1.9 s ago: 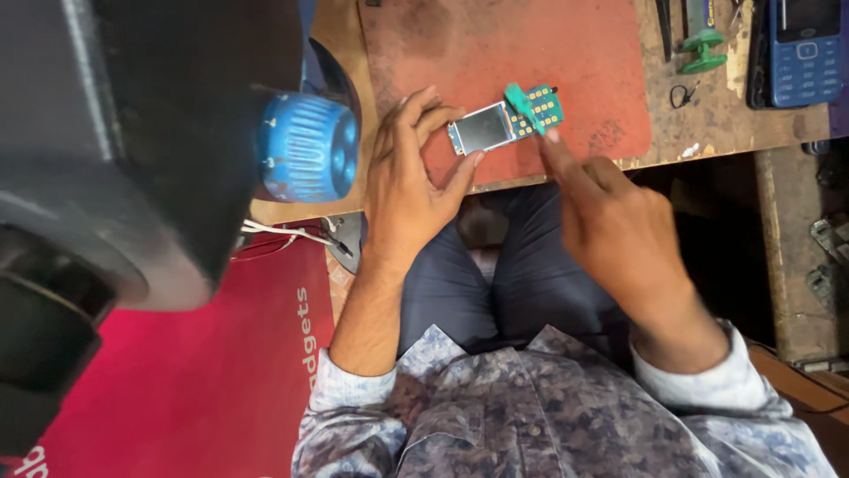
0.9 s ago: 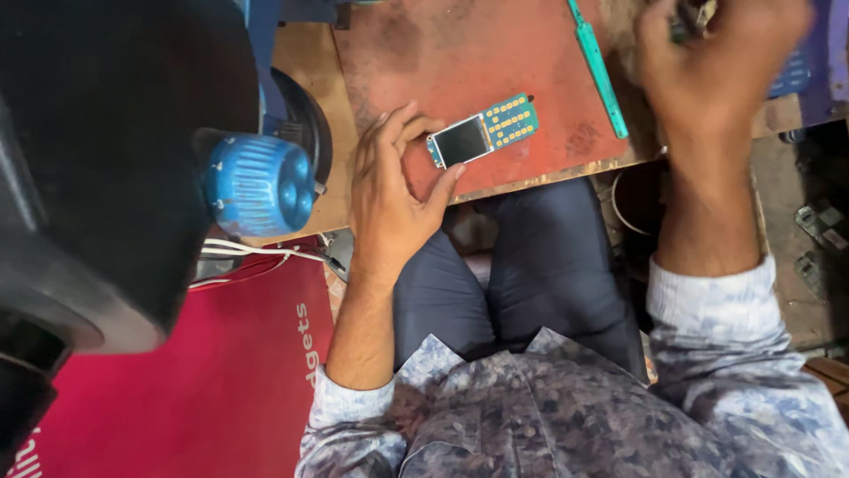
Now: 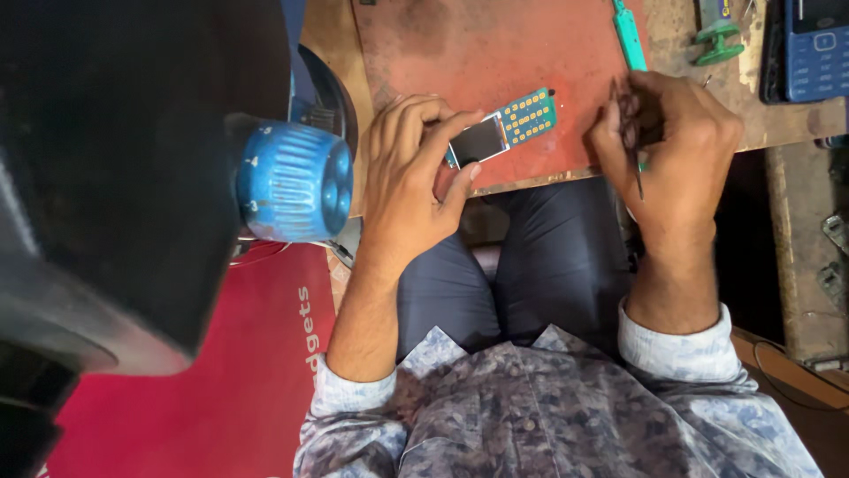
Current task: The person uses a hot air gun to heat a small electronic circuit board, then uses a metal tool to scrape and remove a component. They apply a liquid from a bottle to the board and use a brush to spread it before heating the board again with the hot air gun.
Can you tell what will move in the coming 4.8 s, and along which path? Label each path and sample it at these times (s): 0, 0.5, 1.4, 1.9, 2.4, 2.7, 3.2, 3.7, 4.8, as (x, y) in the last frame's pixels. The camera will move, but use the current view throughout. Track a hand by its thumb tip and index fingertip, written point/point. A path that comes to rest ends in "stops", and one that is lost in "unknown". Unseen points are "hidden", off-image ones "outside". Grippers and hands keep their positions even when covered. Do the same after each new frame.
black metal tweezers: (630, 139) (580, 170) (575, 175) stops
left hand: (475, 173)/(471, 115) (476, 170)/(464, 114) (483, 168)/(447, 111) (483, 172)/(466, 119) (480, 177)/(474, 120) (476, 175)/(473, 120) (480, 174)/(475, 120) (480, 174)/(475, 119) (484, 174)/(483, 116)
right hand: (612, 108)/(629, 88) (540, 138)/(544, 120) (533, 138)/(534, 122) stops

